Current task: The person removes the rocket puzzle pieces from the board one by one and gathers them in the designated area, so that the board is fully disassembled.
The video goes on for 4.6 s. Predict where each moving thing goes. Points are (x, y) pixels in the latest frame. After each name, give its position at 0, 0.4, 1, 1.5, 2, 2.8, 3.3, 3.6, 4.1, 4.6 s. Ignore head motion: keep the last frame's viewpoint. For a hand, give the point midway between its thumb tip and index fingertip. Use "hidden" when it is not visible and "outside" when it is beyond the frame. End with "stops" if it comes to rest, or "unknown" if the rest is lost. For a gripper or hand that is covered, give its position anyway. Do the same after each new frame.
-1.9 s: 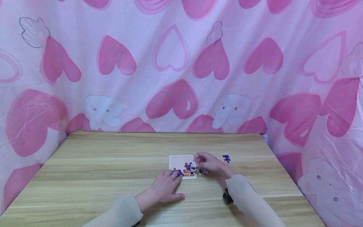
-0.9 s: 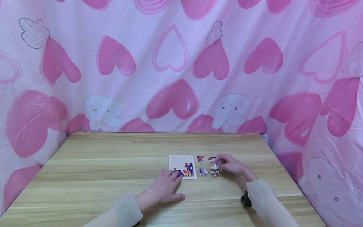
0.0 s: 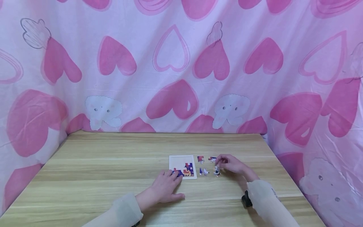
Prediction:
purple and red edge puzzle piece: (189, 166) (189, 166) (189, 166) (189, 167) (188, 166) (189, 166) (189, 167) (189, 165) (194, 164) (204, 165)
right hand: (218, 166) (208, 165) (191, 167) (189, 168) (189, 169) (190, 165) (191, 166) (192, 164) (196, 163) (205, 163)

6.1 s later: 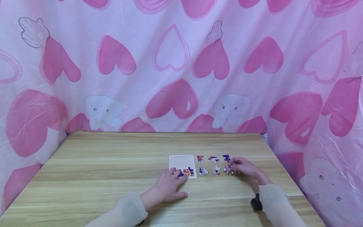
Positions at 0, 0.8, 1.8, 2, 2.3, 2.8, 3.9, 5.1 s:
left hand: (188, 188) (182, 187) stops
right hand: (232, 169) (233, 168) (204, 165) (198, 165) (189, 165) (180, 166) (176, 170) (176, 170)

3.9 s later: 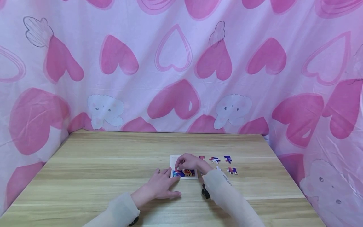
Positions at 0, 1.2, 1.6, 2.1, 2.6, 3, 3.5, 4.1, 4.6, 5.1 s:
blue and red corner puzzle piece: (176, 173) (176, 173) (176, 173) (176, 172) (182, 168) (193, 170) (201, 177) (207, 186) stops
right hand: (177, 170) (177, 170) (176, 170) (177, 169) (183, 165) (194, 167) (202, 173) (207, 182) (208, 182) (199, 173)

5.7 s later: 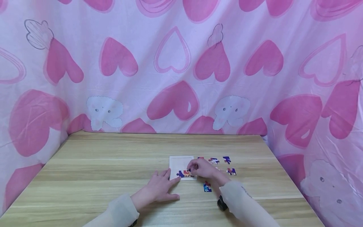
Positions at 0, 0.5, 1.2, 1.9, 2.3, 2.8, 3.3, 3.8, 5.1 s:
purple and orange edge puzzle piece: (181, 174) (181, 174) (181, 174) (181, 174) (182, 174) (182, 174) (182, 173) (184, 172) (210, 177)
right hand: (189, 173) (187, 174) (186, 174) (186, 175) (185, 175) (185, 176) (185, 175) (188, 172) (215, 178)

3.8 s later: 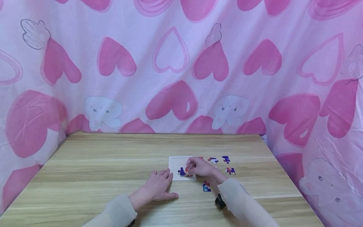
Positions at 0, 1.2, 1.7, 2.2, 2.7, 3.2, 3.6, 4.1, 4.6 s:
purple and orange edge puzzle piece: (183, 172) (209, 177) (217, 184) stops
right hand: (187, 172) (215, 177) (224, 183) (226, 183) (221, 177) (204, 171) (194, 171) (190, 172) (188, 173)

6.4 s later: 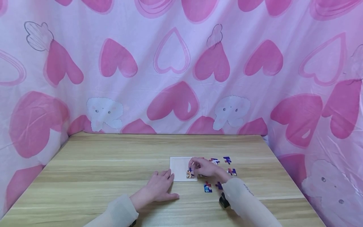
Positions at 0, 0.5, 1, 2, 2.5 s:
yellow and purple corner puzzle piece: (190, 174) (195, 175) (207, 177) (234, 185) (237, 185)
right hand: (192, 172) (197, 171) (210, 173) (237, 182) (240, 182)

